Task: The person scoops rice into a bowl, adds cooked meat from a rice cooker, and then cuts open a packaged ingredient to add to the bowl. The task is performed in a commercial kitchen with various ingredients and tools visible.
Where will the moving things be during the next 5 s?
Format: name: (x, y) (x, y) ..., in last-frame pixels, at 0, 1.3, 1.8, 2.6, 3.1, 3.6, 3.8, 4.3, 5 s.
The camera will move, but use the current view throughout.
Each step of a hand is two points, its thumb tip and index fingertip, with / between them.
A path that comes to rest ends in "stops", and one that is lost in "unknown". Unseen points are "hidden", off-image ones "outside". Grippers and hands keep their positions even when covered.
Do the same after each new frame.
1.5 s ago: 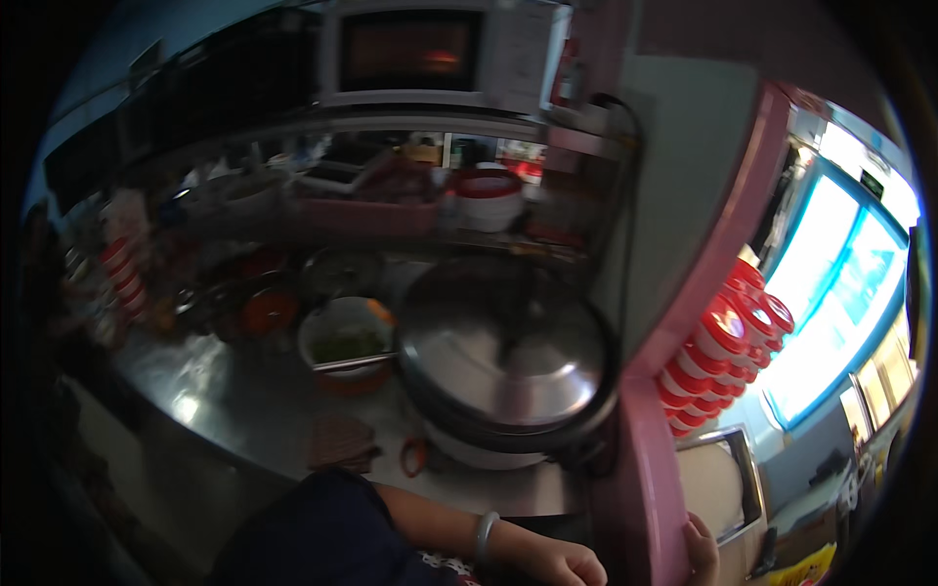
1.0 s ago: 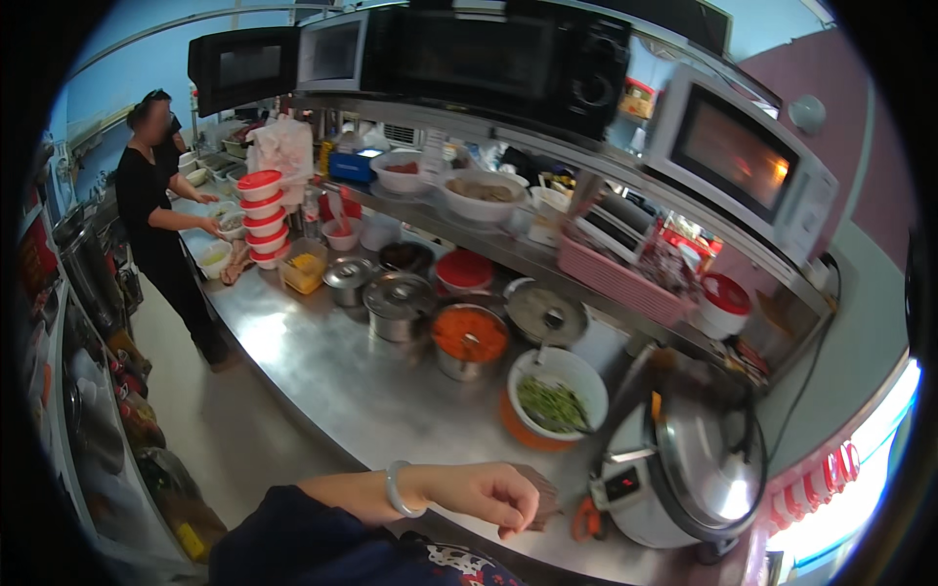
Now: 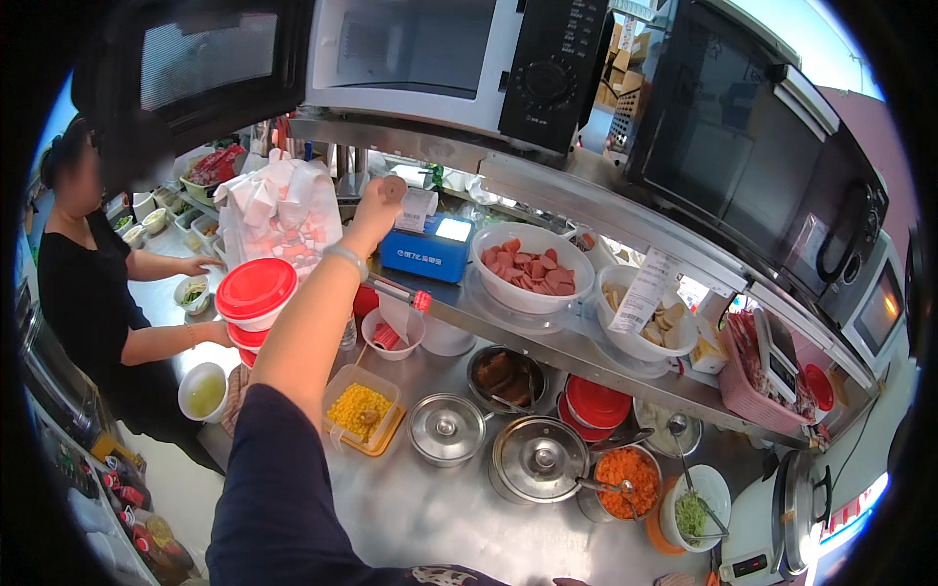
long printed order receipt: (415, 208) (562, 525) (574, 553) (583, 550) (578, 560) (569, 564) (564, 564) (449, 505) (482, 470)
left hand: (399, 206)/(385, 181) (552, 444)/(552, 365) (573, 458)/(562, 377) (538, 507)/(585, 429) (538, 548)/(589, 452) (548, 561)/(584, 482) (558, 554)/(579, 493) (403, 430)/(441, 382) (476, 387)/(469, 390)
right hand: (548, 583)/(539, 578) (524, 551)/(529, 498) (535, 572)/(528, 538) (542, 568)/(528, 541) (541, 571)/(527, 541) (538, 575)/(523, 547) (536, 575)/(519, 550) (477, 547)/(460, 523) (484, 519)/(494, 487)

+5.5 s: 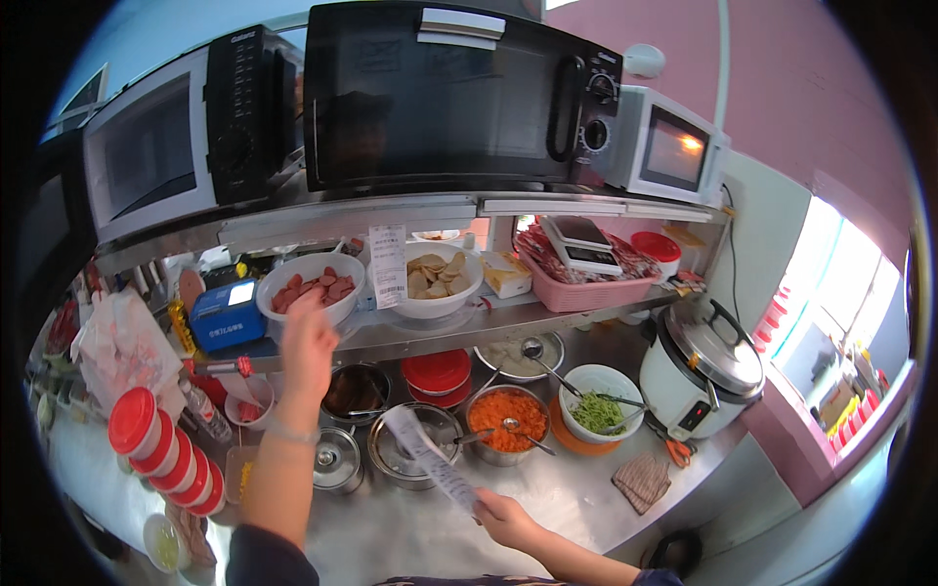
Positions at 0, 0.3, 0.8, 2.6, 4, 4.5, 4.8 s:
long printed order receipt: (431, 460) (474, 357) (410, 280) (411, 292) stops
short printed order receipt: (388, 267) (384, 280) (337, 487) hidden (629, 242) stops
round red plastic lid: hidden hidden hidden hidden (424, 532) (432, 529) (353, 527)
left hand: (310, 305)/(318, 292) (381, 268)/(381, 263) (335, 489)/(336, 479) (380, 543)/(369, 522) (398, 539)/(391, 524) (404, 530)/(392, 517) (348, 550)/(349, 537)
right hand: (472, 507)/(466, 503) (482, 421)/(474, 426) (411, 327)/(401, 327) (646, 249)/(651, 242) (454, 535)/(464, 511) (472, 523)/(470, 515) (469, 532)/(464, 521)

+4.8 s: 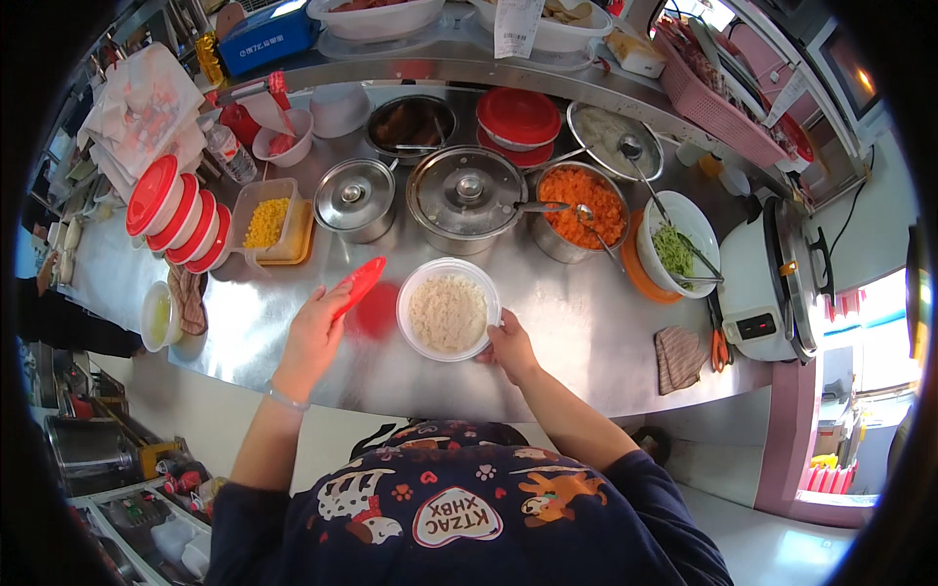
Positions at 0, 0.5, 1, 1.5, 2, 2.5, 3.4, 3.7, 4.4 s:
white plastic bowl of rice: (448, 309) (488, 328) (578, 292) (587, 271) (591, 274) (593, 269) (593, 253) (593, 247) (611, 237)
long steel ladle: (646, 182) (646, 182) (644, 180) (668, 163) (654, 174) (658, 177) (648, 175) (663, 178) (708, 255)
left hand: (341, 316)/(346, 299) (433, 322)/(450, 304) (537, 302)/(543, 278) (556, 278)/(548, 255) (561, 279)/(550, 256) (564, 276)/(554, 252) unknown
right hand: (489, 326)/(488, 310) (551, 340)/(543, 316) (648, 219)/(653, 204) (669, 175)/(671, 168) (662, 197)/(660, 192) (682, 184)/(677, 183) (673, 177)/(668, 177) (687, 184)/(684, 183) (740, 296)/(740, 291)

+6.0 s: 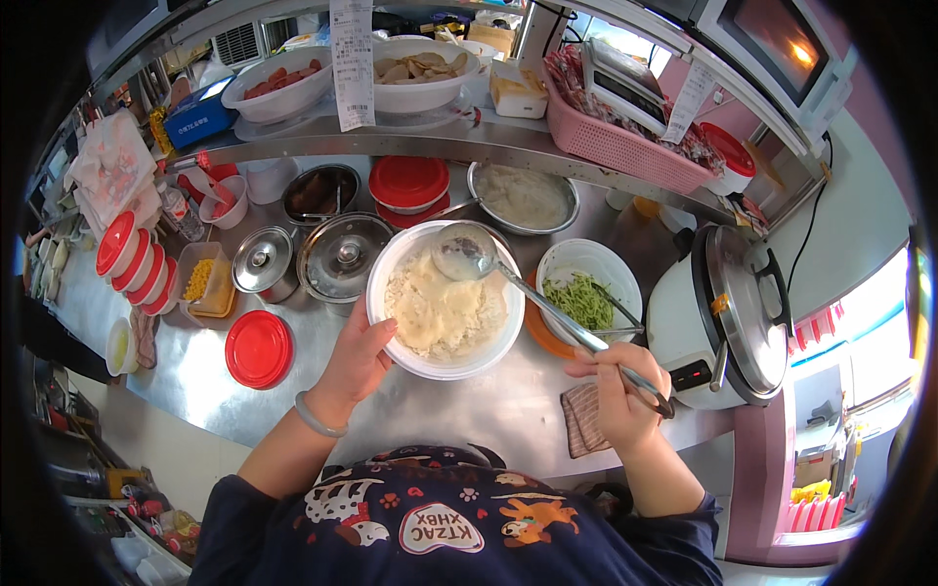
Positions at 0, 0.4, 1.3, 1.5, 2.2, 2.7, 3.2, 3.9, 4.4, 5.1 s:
white plastic bowl of rice: (446, 299) (441, 292) (437, 300) (432, 299) (427, 298) (433, 310) (431, 305) (421, 299) (424, 296) (436, 303)
long steel ladle: (545, 306) (521, 337) (518, 308) (529, 320) (529, 314) (511, 304) (526, 306) (509, 351) (535, 340) (499, 310)
left hand: (393, 322)/(396, 281) (384, 311)/(390, 273) (385, 319)/(388, 281) (382, 319)/(383, 281) (373, 317)/(378, 280) (378, 324)/(388, 291) (378, 323)/(385, 286) (368, 313)/(379, 284) (373, 305)/(382, 281) (381, 313)/(391, 287)
right hand: (593, 363)/(586, 359) (604, 389)/(601, 385) (579, 367)/(573, 372) (590, 379)/(585, 381) (595, 376)/(595, 375) (576, 366)/(574, 366) (588, 365)/(586, 369) (587, 401)/(579, 405) (595, 392)/(583, 392) (561, 351)/(559, 354)

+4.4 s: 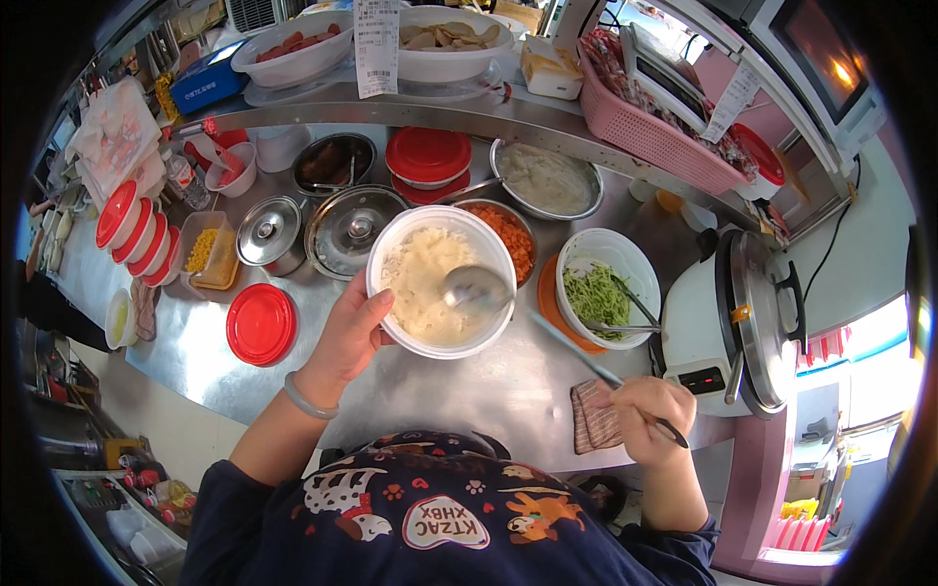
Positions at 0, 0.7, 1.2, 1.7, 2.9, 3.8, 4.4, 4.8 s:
white plastic bowl of rice: (441, 281) (453, 290) (439, 280) (432, 272) (456, 267) (454, 277) stops
long steel ladle: (560, 340) (525, 304) (549, 295) (591, 230) (586, 238) (527, 305) (529, 327) (558, 297)
left hand: (385, 289)/(396, 262) (394, 298)/(405, 268) (383, 297)/(390, 267) (381, 289)/(382, 255) (410, 280)/(414, 256) (409, 300)/(406, 263) (405, 295)/(399, 255) (401, 297)/(397, 259)
right hand: (617, 400)/(606, 400) (586, 355)/(584, 359) (608, 369)/(605, 375) (634, 256)/(629, 252) (639, 305)/(642, 298) (582, 359)/(579, 357) (594, 379)/(591, 376) (582, 354)/(581, 349)

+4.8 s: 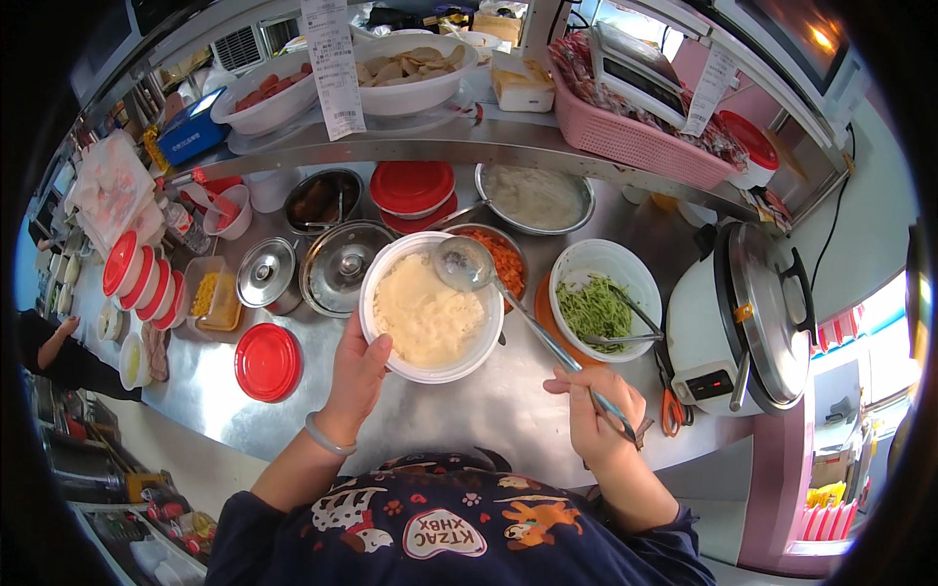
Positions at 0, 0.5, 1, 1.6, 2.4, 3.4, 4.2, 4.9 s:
white plastic bowl of rice: (431, 308) (423, 304) (417, 303) (417, 309) (372, 398) (378, 399) (377, 400) (333, 444)
long steel ladle: (535, 325) (539, 344) (537, 328) (577, 231) (553, 235) stops
left hand: (385, 335)/(383, 296) (377, 333)/(376, 297) (362, 323)/(373, 295) (360, 332)/(371, 303) (339, 416)/(349, 398) (330, 402)/(351, 395) (331, 402)/(348, 395) (305, 473)/(316, 452)
right hand: (566, 379)/(564, 375) (579, 402)/(576, 403) (603, 383)/(601, 379) (611, 247)/(606, 244) (455, 435)/(461, 426) (444, 430)/(442, 422) stops

